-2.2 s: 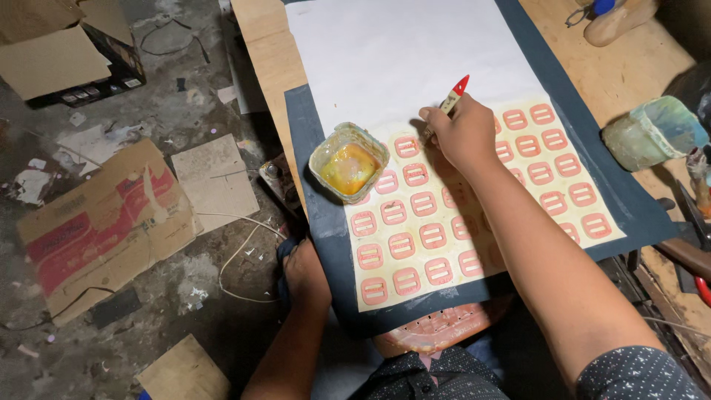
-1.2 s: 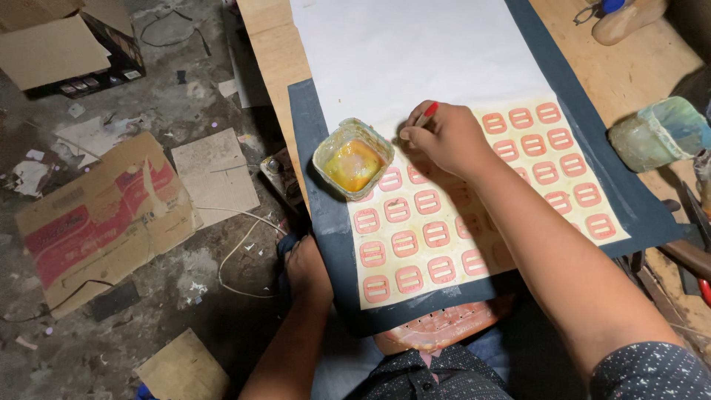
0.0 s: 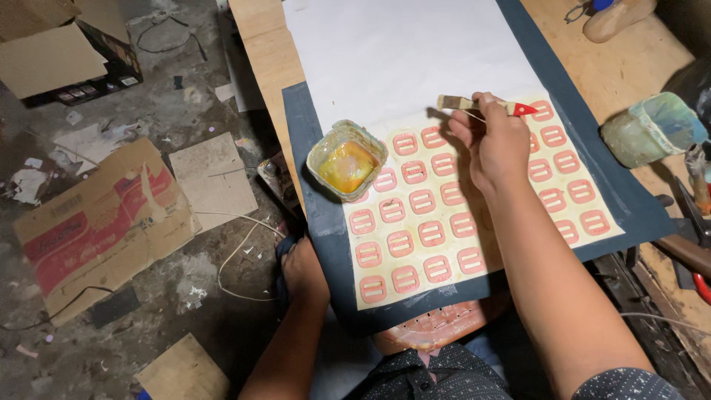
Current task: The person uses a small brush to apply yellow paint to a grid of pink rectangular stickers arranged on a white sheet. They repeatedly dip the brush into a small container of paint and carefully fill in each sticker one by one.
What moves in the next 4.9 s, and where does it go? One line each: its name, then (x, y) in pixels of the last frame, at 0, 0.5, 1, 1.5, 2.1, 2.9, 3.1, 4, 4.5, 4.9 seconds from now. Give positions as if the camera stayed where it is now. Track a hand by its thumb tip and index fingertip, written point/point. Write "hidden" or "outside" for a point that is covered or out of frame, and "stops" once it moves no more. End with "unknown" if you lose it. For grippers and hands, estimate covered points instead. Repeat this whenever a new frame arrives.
small brush with red-tipped handle: (487, 107) (447, 102) (441, 95) (480, 111) (444, 118) (478, 120) (450, 113) (407, 110) (418, 145) (395, 185)
small square container of yellow paint: (347, 161) (347, 161) (347, 161) (347, 161) (347, 161) (347, 161) (347, 161) (319, 169) (347, 188) (358, 194)
left hand: (324, 237)/(321, 236) (323, 237)/(320, 235) (324, 236)/(320, 235) (324, 236)/(319, 236) (322, 234)/(317, 234) (296, 228)/(283, 217) (292, 231)/(263, 215) (346, 197)/(267, 164) (362, 219)/(302, 178) (368, 223)/(321, 188)
right hand: (487, 96)/(472, 100) (438, 104)/(438, 105) (439, 101)/(439, 98) (466, 115)/(474, 121) (431, 124)/(448, 125) (469, 118)/(470, 128) (441, 111)/(445, 118) (397, 117)/(402, 122) (404, 155)/(406, 149) (388, 188)/(390, 181)

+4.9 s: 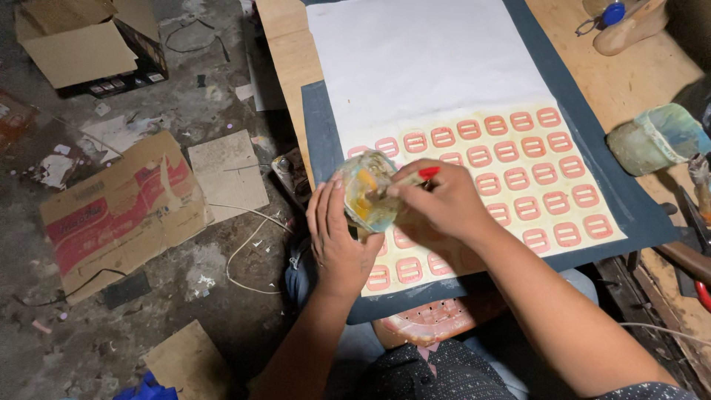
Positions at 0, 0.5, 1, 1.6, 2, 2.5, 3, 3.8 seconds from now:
small brush with red-tipped handle: (405, 183) (425, 125) (408, 116) (406, 105) (421, 116) (405, 120) (397, 131) (420, 128)
small square container of yellow paint: (369, 191) (336, 177) stops
left hand: (378, 220)/(335, 181) (365, 202)/(289, 179) (313, 237)/(270, 216) (312, 237)/(308, 227) (312, 234)/(309, 225) (313, 235)/(313, 230) stops
right hand: (399, 186)/(401, 179) (414, 124)/(419, 129) (395, 123)/(405, 121) (396, 106)/(414, 99) (408, 122)/(421, 120) (395, 122)/(401, 124) (391, 146)/(389, 141) (413, 138)/(414, 132)

